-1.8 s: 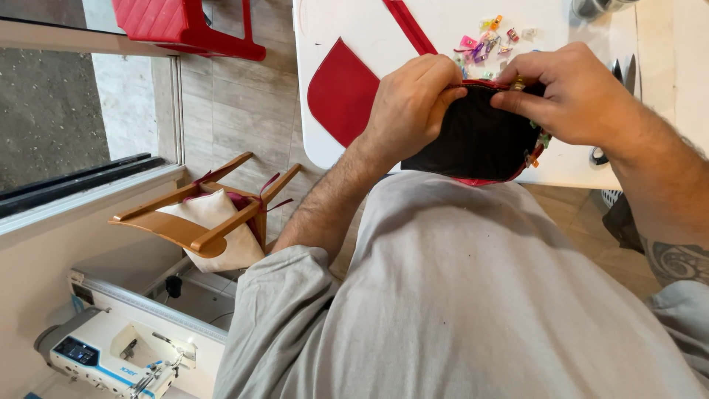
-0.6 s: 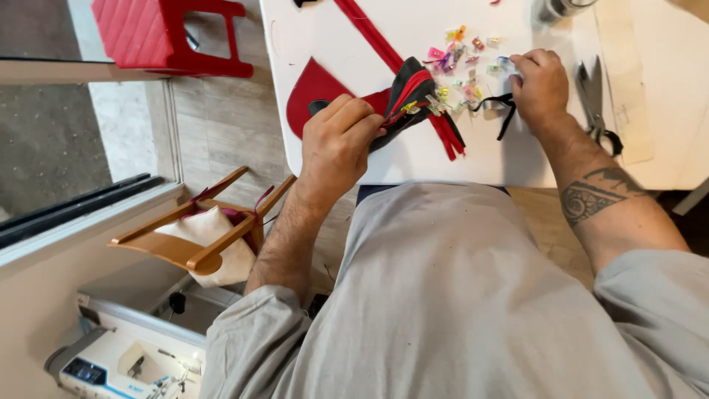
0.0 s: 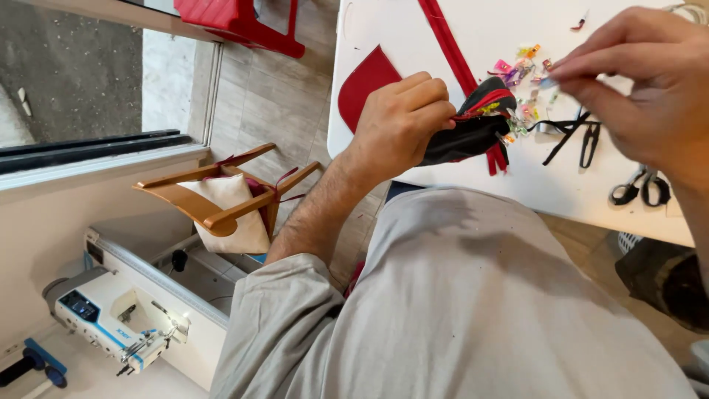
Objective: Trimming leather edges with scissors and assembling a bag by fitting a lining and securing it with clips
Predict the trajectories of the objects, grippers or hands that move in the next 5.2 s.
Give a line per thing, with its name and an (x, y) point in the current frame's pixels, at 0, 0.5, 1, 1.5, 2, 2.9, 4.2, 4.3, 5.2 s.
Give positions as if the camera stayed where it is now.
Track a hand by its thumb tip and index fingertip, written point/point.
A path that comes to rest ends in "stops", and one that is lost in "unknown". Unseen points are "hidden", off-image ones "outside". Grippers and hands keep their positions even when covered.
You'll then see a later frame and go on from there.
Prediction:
red leather bag with black lining: (468, 127) (461, 148) (453, 140) (473, 150) (475, 168) (483, 129) (449, 102) (453, 97) (439, 102)
blue sewing clip: (547, 82) (471, 114) hidden hidden hidden hidden hidden hidden hidden
pale green sewing clip: hidden hidden hidden hidden hidden hidden (591, 10) (564, 33) outside
left hand: (455, 109)/(444, 118) (463, 121)/(446, 127) (436, 120)/(428, 98) (453, 109)/(456, 110) (471, 122)/(459, 123) (467, 104)/(465, 104) (440, 78)/(443, 80) (447, 78)/(449, 81) (433, 72)/(420, 31)
right hand: (553, 62)/(557, 63) (485, 111)/(497, 120) (475, 123)/(484, 107) (491, 119)/(496, 107) (512, 123)/(512, 120) (618, 25)/(612, 21) (595, 19)/(596, 0) (575, 25)/(567, 13) (482, 64)/(481, 45)

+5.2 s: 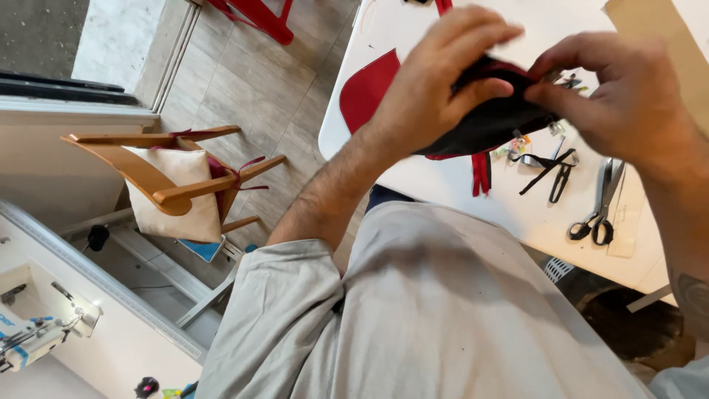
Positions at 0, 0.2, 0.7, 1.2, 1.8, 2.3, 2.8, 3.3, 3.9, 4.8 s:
red leather bag with black lining: (490, 113) (519, 68) (579, 33) (491, 137) (438, 175) (437, 179) (442, 178) (442, 174) (442, 169) (445, 177)
pale green sewing clip: (632, 19) (641, 4) (637, 127) hidden hidden hidden hidden hidden hidden hidden
small clear sewing clip: hidden hidden hidden hidden hidden hidden hidden (499, 128) (450, 133) hidden
left hand: (507, 82)/(502, 39) (375, 54)/(364, 24) (499, 43)/(479, 32) (511, 90)/(533, 86) (454, 145)/(466, 133) (449, 152)/(455, 148) (438, 147)/(445, 137) (443, 139)/(445, 136) (441, 137)/(444, 131) (450, 143)/(454, 141)
right hand: (531, 87)/(536, 70) (601, 14)/outside (664, 84)/(693, 85) (571, 157)/(588, 149) (484, 152)/(485, 149) (485, 160)/(485, 153) (491, 124)/(499, 120) (485, 125)/(483, 120) (486, 124)/(486, 108) (474, 136)/(479, 132)

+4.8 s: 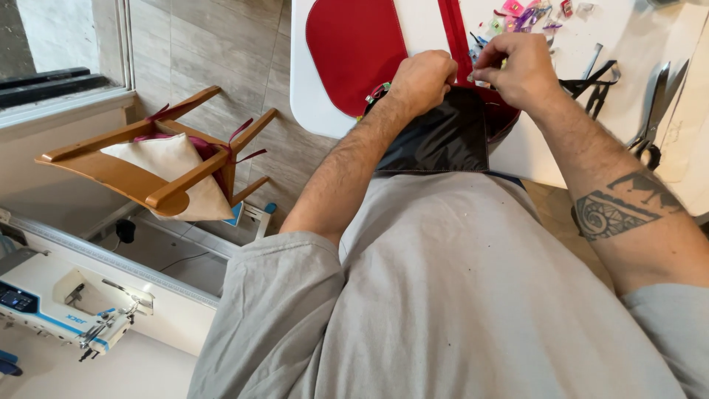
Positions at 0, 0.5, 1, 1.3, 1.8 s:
red leather bag with black lining: (443, 131) (433, 126) (424, 128) (423, 135) (422, 121)
small clear sewing clip: (475, 79) (448, 70) (434, 66) hidden hidden
left hand: (445, 86)/(449, 82) (434, 73)/(435, 74) (423, 75)/(443, 67) (440, 77)/(443, 74) (420, 67)/(415, 69)
right hand: (474, 75)/(479, 69) (481, 70)/(490, 65) (460, 87)/(468, 83) (458, 87)/(464, 81) (543, 38)/(542, 27)

